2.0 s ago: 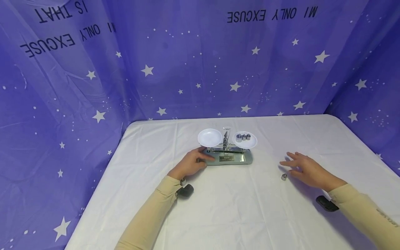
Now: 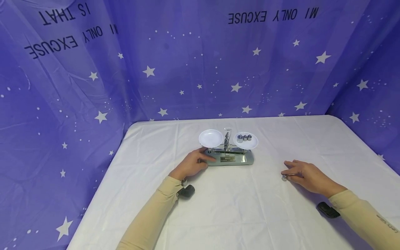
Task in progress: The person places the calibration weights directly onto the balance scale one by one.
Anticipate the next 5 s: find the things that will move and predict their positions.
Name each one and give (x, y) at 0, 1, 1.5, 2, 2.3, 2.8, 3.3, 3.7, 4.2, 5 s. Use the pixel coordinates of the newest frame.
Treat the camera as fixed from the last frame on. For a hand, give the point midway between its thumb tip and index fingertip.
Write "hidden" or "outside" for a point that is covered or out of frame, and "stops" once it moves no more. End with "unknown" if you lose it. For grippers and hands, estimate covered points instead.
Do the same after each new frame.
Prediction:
small steel calibration weight: hidden (291, 171) (290, 167) (288, 162) (286, 159) (282, 155) (274, 146) (264, 141) (256, 140) (249, 142)
right hand: (286, 178) (289, 172) (289, 166) (286, 162) (285, 159) (281, 155) (271, 147) (262, 142) (255, 141) (251, 143)

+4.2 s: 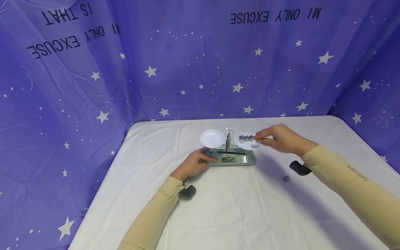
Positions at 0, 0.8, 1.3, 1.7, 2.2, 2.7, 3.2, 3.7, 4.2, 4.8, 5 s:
small steel calibration weight: (258, 141) (251, 143) stops
right hand: (257, 142) (253, 144) (251, 144) (251, 143) (252, 141) (268, 139) (283, 151) (286, 161) (285, 169) (283, 179) (284, 180)

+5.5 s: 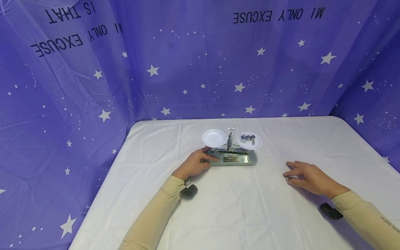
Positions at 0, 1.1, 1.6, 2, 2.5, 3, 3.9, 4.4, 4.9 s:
medium steel calibration weight: (288, 178) (282, 163) (278, 158) (273, 153) (268, 147) (263, 139) (252, 137) (250, 140) (248, 140)
right hand: (286, 181) (283, 165) (278, 159) (272, 155) (266, 148) (261, 141) (251, 138) (249, 142) (249, 141)

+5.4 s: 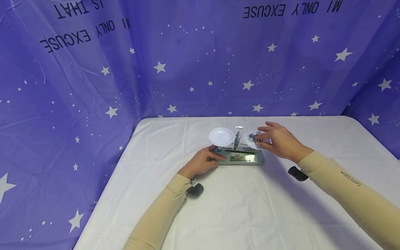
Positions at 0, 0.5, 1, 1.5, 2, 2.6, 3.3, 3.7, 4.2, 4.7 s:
right hand: (257, 143) (257, 144) (258, 142) (262, 137) (269, 133) (273, 137) (276, 143) (276, 146) (273, 150) (262, 161)

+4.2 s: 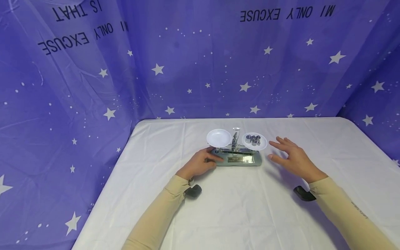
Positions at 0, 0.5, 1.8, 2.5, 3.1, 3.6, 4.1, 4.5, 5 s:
left hand: (217, 163) (218, 163) (218, 163) (217, 162) (218, 162) (216, 158) (198, 165) (191, 173) (192, 177)
right hand: (269, 150) (259, 161) (250, 161) stops

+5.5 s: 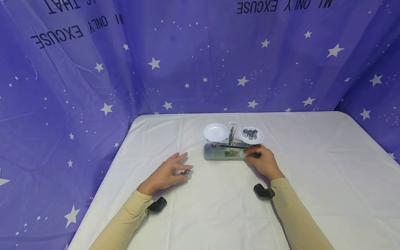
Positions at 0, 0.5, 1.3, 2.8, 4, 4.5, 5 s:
large steel calibration weight: (189, 174) (189, 174) (189, 174) (192, 173) (195, 142) (202, 128) (215, 124)
left hand: (188, 174) (187, 175) (189, 176) (192, 174) (195, 141) (203, 128) (216, 124)

